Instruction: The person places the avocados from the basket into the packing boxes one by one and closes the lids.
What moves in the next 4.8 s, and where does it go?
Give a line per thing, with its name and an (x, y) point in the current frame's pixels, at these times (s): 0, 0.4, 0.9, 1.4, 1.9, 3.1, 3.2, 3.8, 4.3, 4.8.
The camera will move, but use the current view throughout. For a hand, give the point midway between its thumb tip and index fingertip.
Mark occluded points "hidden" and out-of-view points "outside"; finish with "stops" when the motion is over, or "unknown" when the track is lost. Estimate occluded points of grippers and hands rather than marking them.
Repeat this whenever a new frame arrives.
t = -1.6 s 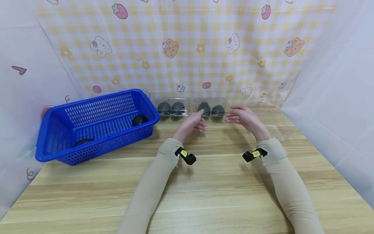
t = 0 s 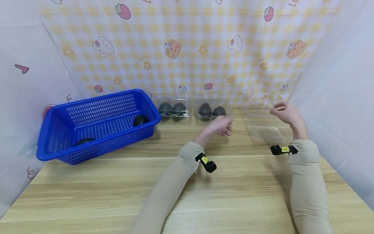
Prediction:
clear plastic clamshell box: (264, 125) (264, 125) (264, 125) (263, 125) (258, 129) (254, 136) (254, 137) (253, 141) (252, 146) (251, 150)
left hand: (232, 122) (238, 125) (242, 129) (243, 129) (239, 131) (234, 139) (233, 140) (230, 144) (228, 152) (228, 160)
right hand: (272, 108) (281, 112) (285, 120) (283, 125) (277, 129) (275, 139) (275, 139) (275, 143) (273, 147) (273, 151)

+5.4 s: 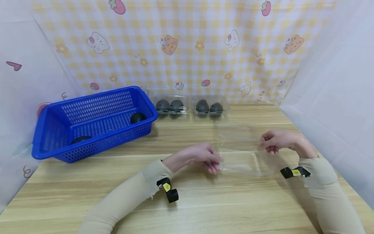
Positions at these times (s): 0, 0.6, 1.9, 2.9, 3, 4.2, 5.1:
clear plastic clamshell box: (240, 150) (226, 150) (199, 146) (192, 146) stops
left hand: (219, 165) (205, 165) (176, 157) (168, 158) (168, 158) (142, 114) (138, 111)
right hand: (262, 148) (248, 146) (220, 143) (213, 141) stops

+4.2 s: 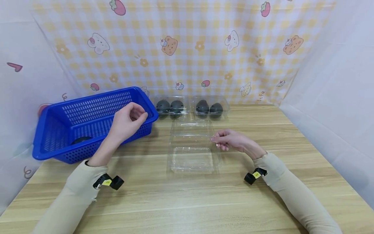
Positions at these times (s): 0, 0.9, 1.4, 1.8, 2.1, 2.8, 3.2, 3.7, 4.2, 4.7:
dark green avocado: (138, 119) (138, 119) (139, 118) (139, 118) (139, 118) (140, 115) (140, 111) (142, 110) (146, 109) (154, 111)
left hand: (142, 114) (139, 111) (140, 117) (138, 118) (138, 119) (141, 111) (141, 106) (144, 105) (148, 104) (156, 107)

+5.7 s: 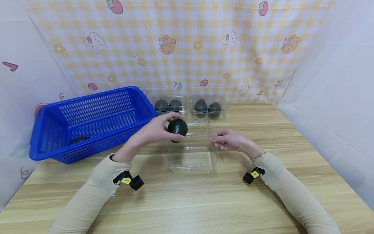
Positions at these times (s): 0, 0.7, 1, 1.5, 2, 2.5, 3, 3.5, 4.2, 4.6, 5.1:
dark green avocado: (178, 130) (188, 143) (191, 148) (195, 151) (203, 155) (204, 155) (201, 155) (198, 154) stops
left hand: (182, 128) (193, 143) (196, 148) (200, 151) (200, 151) (199, 150) (195, 147) (188, 140) (173, 131) (165, 127) (150, 120)

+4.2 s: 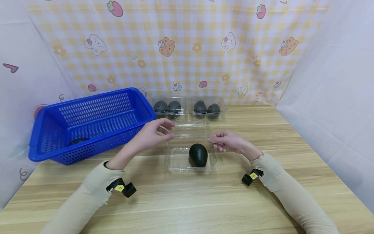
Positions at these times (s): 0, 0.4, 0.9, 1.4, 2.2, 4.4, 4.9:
left hand: (173, 132) (164, 128) (149, 121) (134, 116) (107, 115) unknown

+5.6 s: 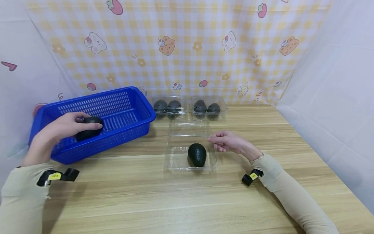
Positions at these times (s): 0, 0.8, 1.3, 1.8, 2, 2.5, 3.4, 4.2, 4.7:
dark green avocado: (89, 129) (99, 122) (105, 121) (115, 122) (121, 124) (131, 126) (156, 135) (173, 144) (181, 150)
left hand: (88, 121) (101, 115) (108, 113) (117, 115) (123, 117) (133, 118) (159, 127) (175, 138) (184, 144)

